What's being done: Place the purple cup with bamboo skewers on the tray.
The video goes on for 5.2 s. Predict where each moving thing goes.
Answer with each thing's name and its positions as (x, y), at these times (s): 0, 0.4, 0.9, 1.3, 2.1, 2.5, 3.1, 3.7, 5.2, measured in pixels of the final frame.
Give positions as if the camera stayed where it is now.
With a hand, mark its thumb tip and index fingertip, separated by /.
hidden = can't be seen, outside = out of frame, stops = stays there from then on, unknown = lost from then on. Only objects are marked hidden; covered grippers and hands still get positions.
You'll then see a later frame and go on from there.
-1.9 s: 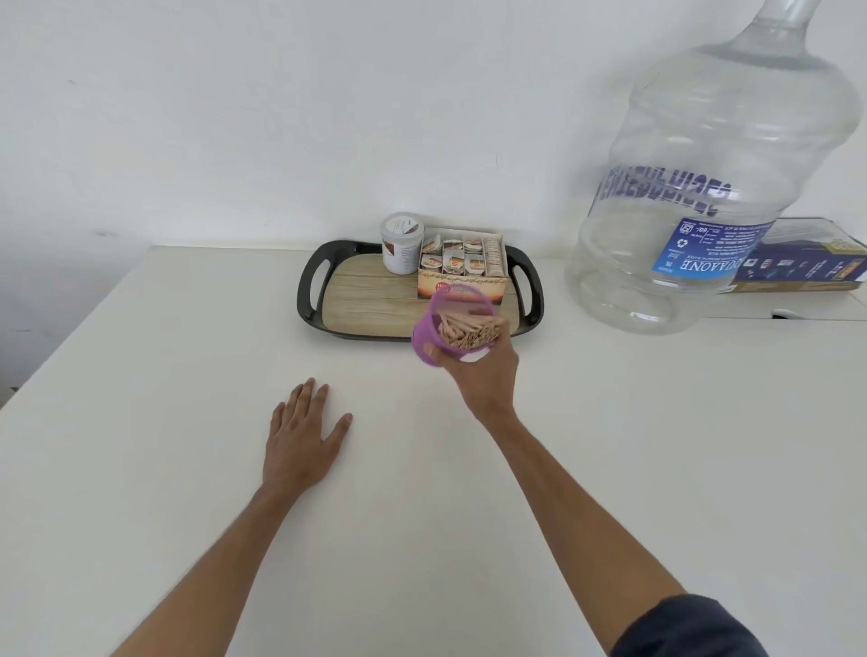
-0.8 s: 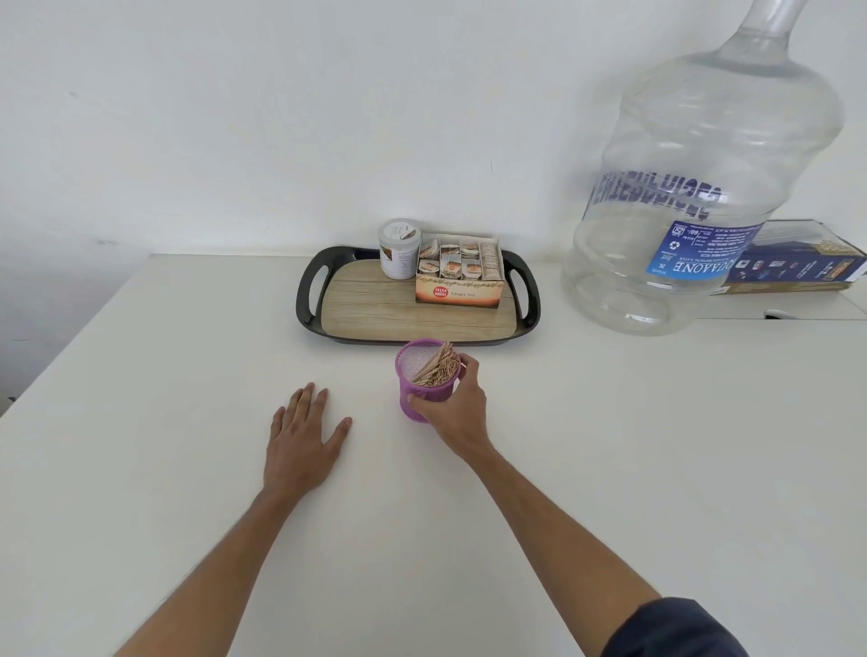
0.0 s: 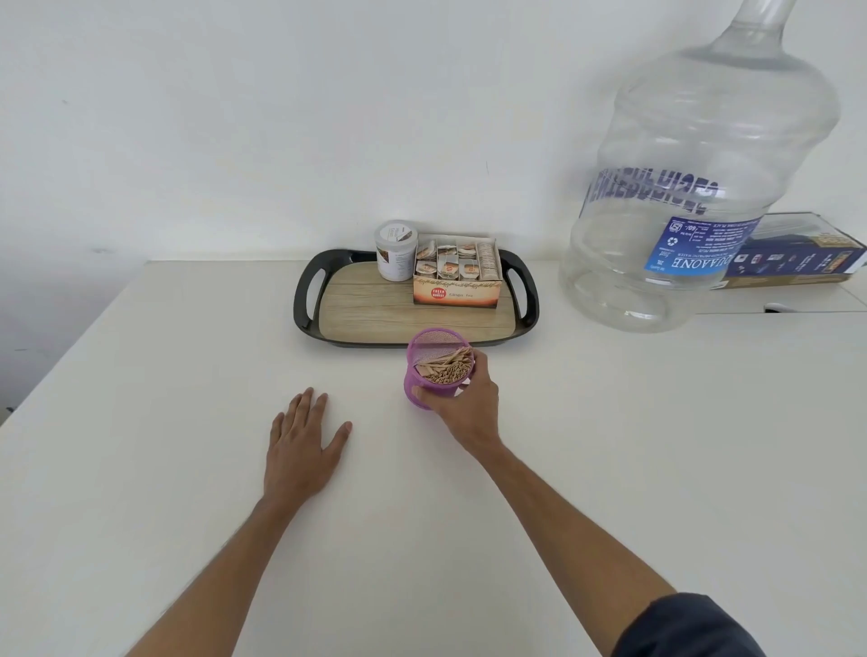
purple mesh cup with bamboo skewers: (438, 367) (443, 344) (465, 338) (473, 329) (435, 380) (417, 331) (374, 284) (353, 260) (461, 325)
left hand: (344, 423)/(319, 394) (343, 424)/(319, 394) (343, 423)/(319, 394) (342, 424)/(318, 394) (344, 424)/(319, 394) (328, 396)/(305, 377) (290, 346)/(283, 334) (277, 334)/(279, 321) (304, 401)/(285, 377)
right hand: (412, 392)/(455, 354) (419, 369)/(463, 337) (439, 359)/(484, 326) (443, 357)/(489, 324) (406, 409)/(459, 371) (394, 361)/(433, 324) (360, 302)/(393, 273) (332, 279)/(375, 257) (436, 347)/(480, 315)

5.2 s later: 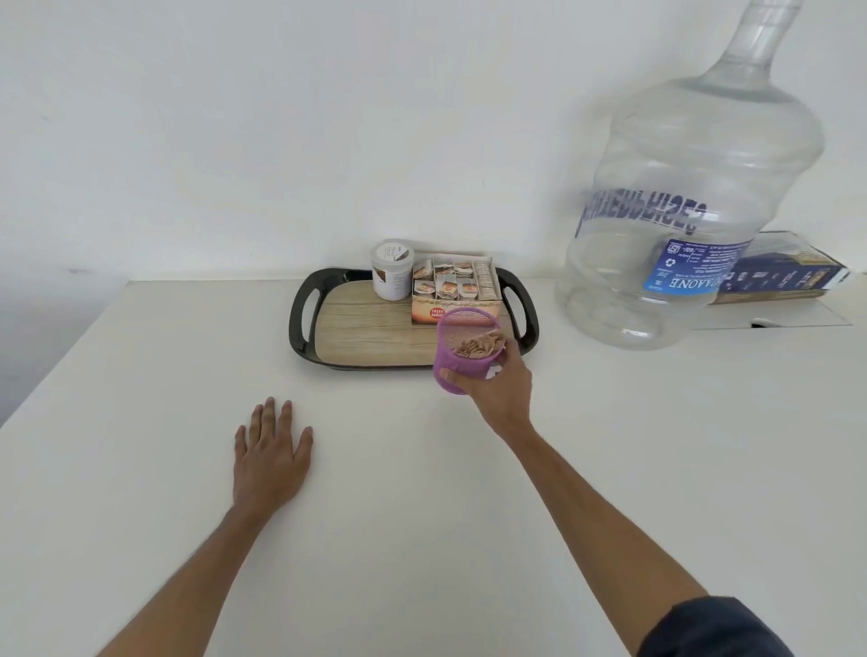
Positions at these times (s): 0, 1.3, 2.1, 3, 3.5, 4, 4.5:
purple mesh cup with bamboo skewers: (467, 348) (455, 384) (441, 420) (465, 370) (450, 398) (433, 423) (432, 419)
right hand: (443, 372)/(486, 338) (430, 421)/(471, 377) (399, 452)/(467, 412) (435, 398)/(479, 359) (426, 433)/(464, 386) (418, 459)/(449, 404) (403, 442)/(461, 406)

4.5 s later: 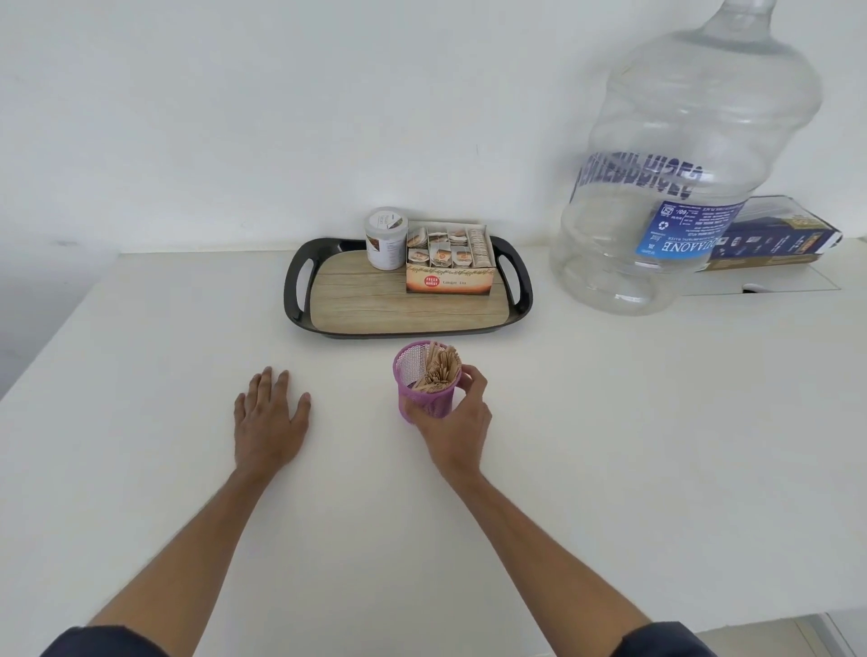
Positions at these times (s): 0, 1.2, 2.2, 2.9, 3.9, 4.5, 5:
purple mesh cup with bamboo skewers: (427, 382) (431, 324) (444, 288) (457, 314) (458, 309) (451, 336) (470, 289)
right hand: (399, 403)/(455, 370) (407, 341)/(452, 310) (413, 321)/(458, 286) (429, 335)/(474, 301) (427, 333)/(474, 298) (423, 358)/(467, 322) (437, 319)/(488, 281)

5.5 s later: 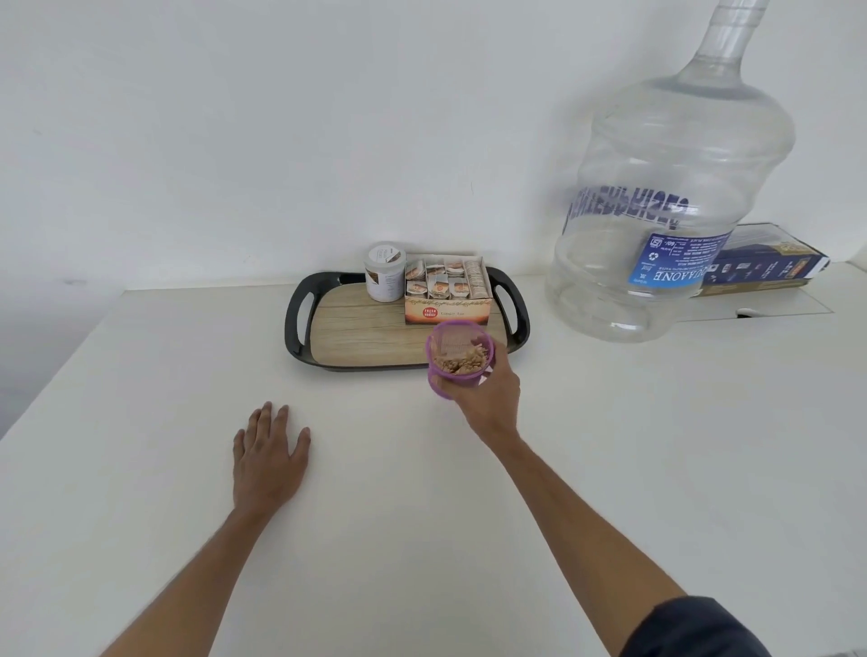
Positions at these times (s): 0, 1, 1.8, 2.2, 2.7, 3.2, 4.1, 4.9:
purple mesh cup with bamboo skewers: (459, 358) (436, 413) (434, 410) (434, 410) (434, 409) (434, 408) (425, 412) (441, 359)
right hand: (430, 379)/(474, 342) (408, 434)/(460, 392) (397, 394)/(417, 405) (390, 405)/(418, 406) (397, 423)/(462, 376) (402, 394)/(424, 401) (407, 388)/(424, 398) (410, 386)/(467, 338)

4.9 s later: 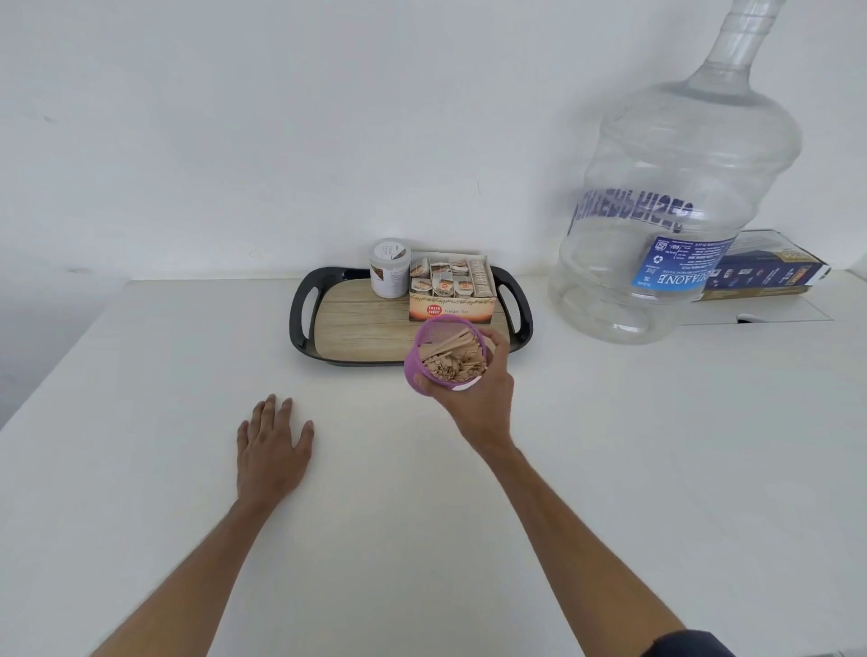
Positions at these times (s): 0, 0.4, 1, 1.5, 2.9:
purple mesh cup with bamboo skewers: (447, 355) (456, 358) (421, 343) (373, 312) (345, 266)
left hand: (303, 425)/(282, 402) (304, 425)/(282, 402) (307, 422)/(284, 407) (299, 381)/(278, 374) (277, 340)/(263, 330)
right hand: (416, 381)/(473, 335) (430, 378)/(480, 334) (398, 364)/(441, 314) (354, 325)/(389, 291) (336, 276)/(358, 277)

